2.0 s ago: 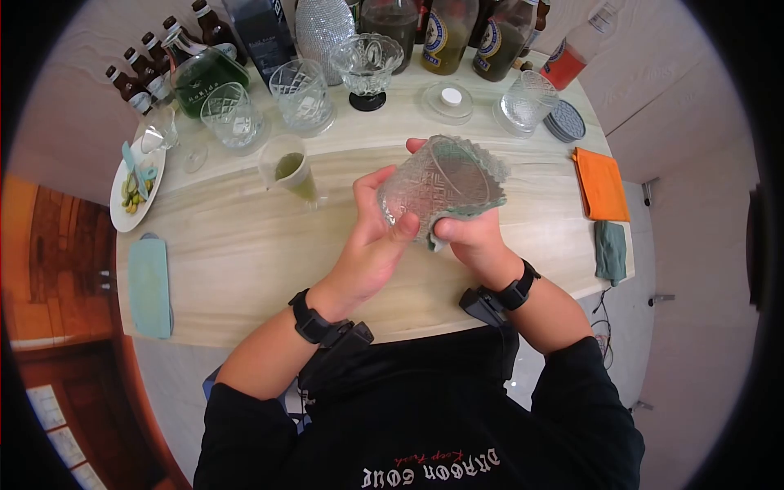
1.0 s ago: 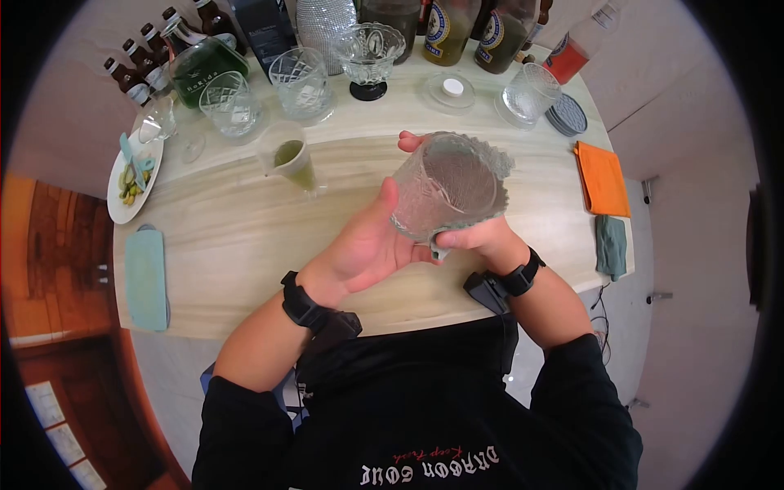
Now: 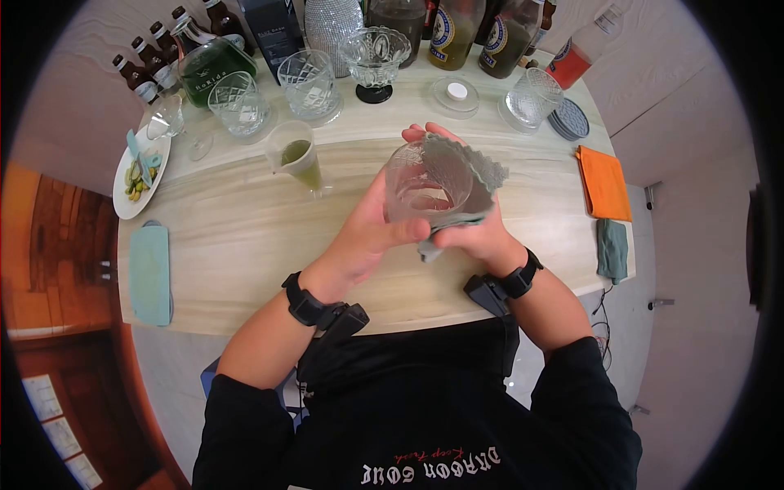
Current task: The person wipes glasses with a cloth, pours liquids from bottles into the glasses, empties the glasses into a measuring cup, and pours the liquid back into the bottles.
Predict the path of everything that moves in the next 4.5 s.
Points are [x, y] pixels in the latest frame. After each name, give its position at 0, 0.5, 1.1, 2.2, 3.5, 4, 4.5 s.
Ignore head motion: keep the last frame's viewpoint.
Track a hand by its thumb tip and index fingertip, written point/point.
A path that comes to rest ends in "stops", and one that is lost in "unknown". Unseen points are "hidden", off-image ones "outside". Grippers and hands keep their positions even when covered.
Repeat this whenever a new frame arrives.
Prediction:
textured clear glass tumbler: [428, 186] [432, 202] [442, 278] [415, 177] [430, 219] stops
small gray-green wiping cloth: [472, 184] [472, 172] [444, 207] [450, 208] [497, 196] stops
left hand: [431, 221]/[429, 157] [447, 243]/[438, 183] [426, 286]/[464, 263] [425, 217]/[399, 140] [427, 262]/[437, 195] [419, 264]/[433, 201] [421, 267]/[436, 190]
right hand: [426, 241]/[425, 128] [469, 174]/[427, 129] [450, 206]/[388, 207] [463, 156]/[407, 155] [518, 15]/[534, 1] outside [438, 280]/[403, 197]

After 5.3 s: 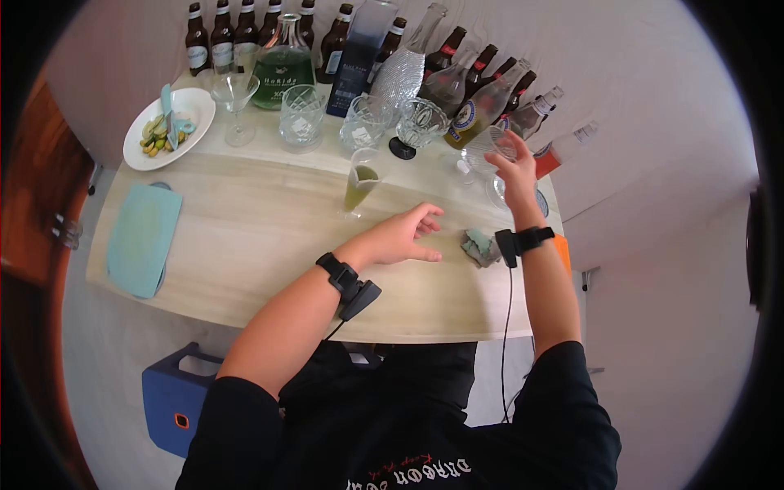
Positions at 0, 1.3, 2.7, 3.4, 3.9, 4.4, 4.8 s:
textured clear glass tumbler: [489, 152] [477, 164] stops
clear blue-labeled bottle of dark olive liquid: [524, 120] [524, 120] [598, 153] [401, 275] [408, 270] [431, 217] [431, 196]
clear conical plastic measuring cup: [363, 181] [363, 181] [363, 181] [363, 181] [370, 165] [491, 138] [518, 144]
left hand: [441, 263]/[441, 212] [427, 251]/[439, 215] [441, 283]/[449, 234] [402, 306]/[376, 251] [400, 309]/[382, 251] [404, 260]/[409, 198] [392, 247]/[403, 190]
right hand: [486, 156]/[503, 131] [497, 132]/[521, 116] [619, 106]/[612, 105] [438, 238]/[425, 184] [353, 199]/[350, 154] [473, 151]/[476, 127] [497, 165]/[506, 132]

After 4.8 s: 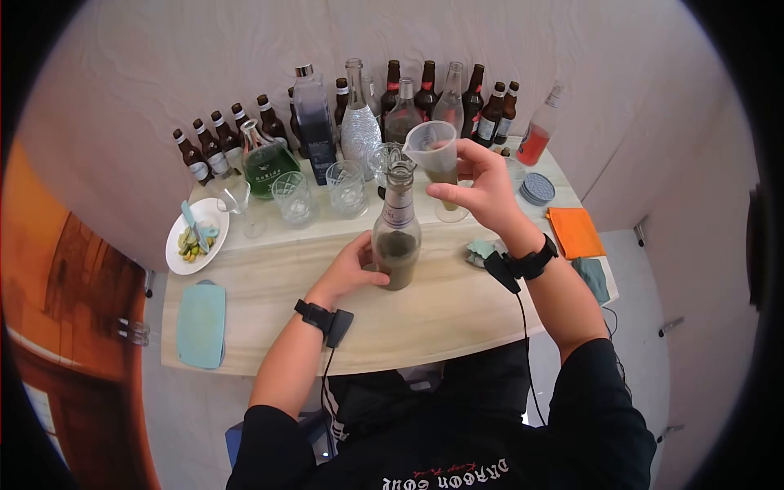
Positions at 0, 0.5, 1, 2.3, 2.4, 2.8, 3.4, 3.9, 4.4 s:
clear conical plastic measuring cup: [440, 163] [441, 154] [445, 150] [448, 146] stops
right hand: [429, 191]/[432, 155] [441, 186]/[438, 140] [450, 181]/[445, 136] [461, 174]/[448, 126] [460, 174]/[448, 126] [462, 174]/[448, 126] [464, 172]/[447, 127] stops

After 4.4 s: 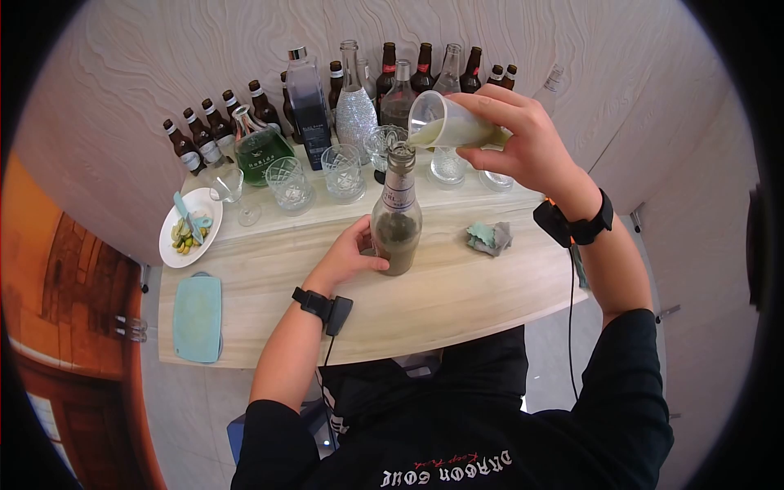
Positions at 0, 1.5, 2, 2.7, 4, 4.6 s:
clear conical plastic measuring cup: [452, 124] [454, 121] [454, 121] [452, 121] [441, 117] [397, 126]
right hand: [470, 150]/[451, 102] [479, 146]/[450, 97] [477, 146]/[447, 98] [483, 140]/[446, 95] [483, 124]/[434, 89] [445, 99]/[383, 93]

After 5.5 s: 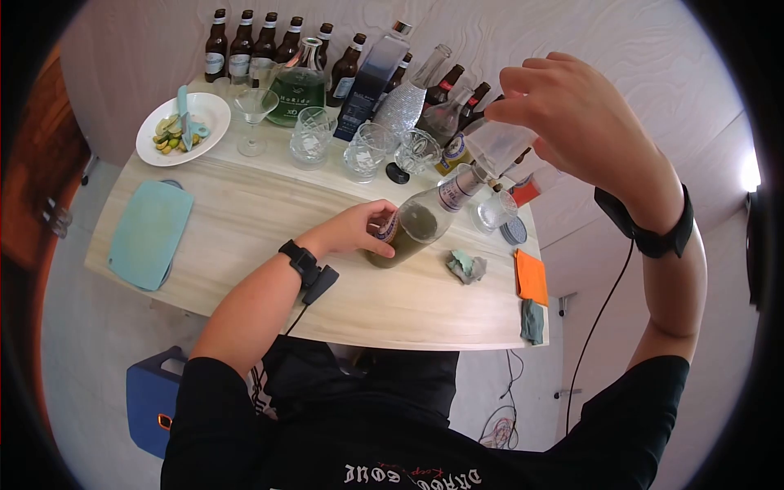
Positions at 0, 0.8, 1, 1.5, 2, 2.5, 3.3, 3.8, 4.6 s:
clear blue-labeled bottle of dark olive liquid: [425, 217] [421, 217] [420, 216] [419, 216] [416, 216] [415, 215] [419, 217] [451, 206] [440, 213]
clear conical plastic measuring cup: [500, 142] [500, 146] [508, 144] [523, 153] [527, 163] [526, 170] [552, 211] [218, 178] [194, 198]
left hand: [392, 258]/[404, 220] [391, 260]/[403, 220] [391, 259]/[403, 219] [391, 258]/[402, 220] [390, 258]/[401, 220] [390, 258]/[401, 218] [391, 258]/[403, 220] [389, 230]/[403, 215] [391, 257]/[404, 221]
right hand: [538, 127]/[502, 111] [539, 119]/[512, 114] [549, 139]/[517, 121] [547, 169]/[530, 133] [535, 192]/[534, 150] [524, 200]/[534, 162] [547, 227]/[538, 189] [204, 212]/[211, 176] [279, 224]/[272, 184]

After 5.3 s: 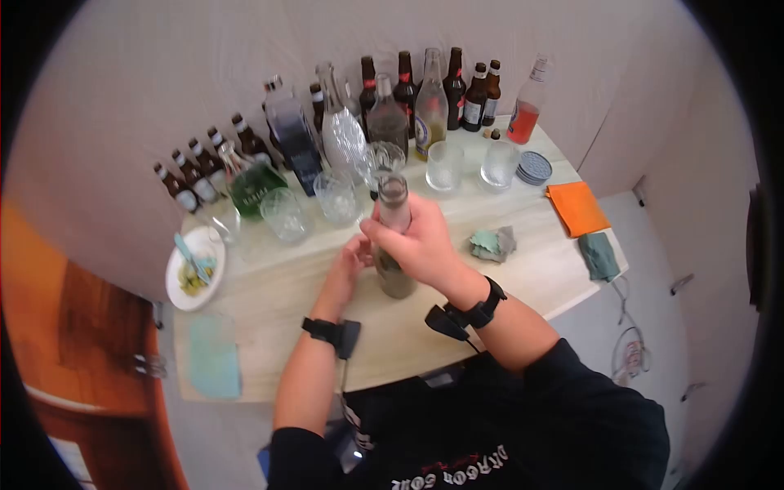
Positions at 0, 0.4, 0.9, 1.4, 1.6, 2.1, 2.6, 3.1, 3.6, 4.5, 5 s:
small gray-green wiping cloth: [492, 244] [492, 244] [492, 244] [492, 244] [492, 244] [492, 244] [492, 244] [492, 244] [488, 241] [498, 249] [464, 216]
clear blue-labeled bottle of dark olive liquid: [393, 249] [471, 191] [498, 82] [484, 104] [481, 109] stops
glass goblet with black foot: [383, 162] [383, 162] [383, 162] [383, 162] [383, 162] [383, 162] [383, 162] [383, 162] [383, 162] [394, 190] [404, 225]
left hand: [354, 251]/[381, 237] [350, 239]/[376, 241] [367, 249]/[378, 243] [376, 256]/[376, 235] [376, 257]/[376, 236] unknown
right hand: [370, 228]/[376, 220] [470, 137]/[472, 141] [496, 37]/[497, 45] [479, 62]/[484, 68] [477, 65]/[481, 70] [473, 73]/[478, 77] [467, 77]/[480, 73] [508, 224]/[503, 203] [503, 268]/[486, 246] [508, 251]/[494, 239] [482, 204]/[473, 202]

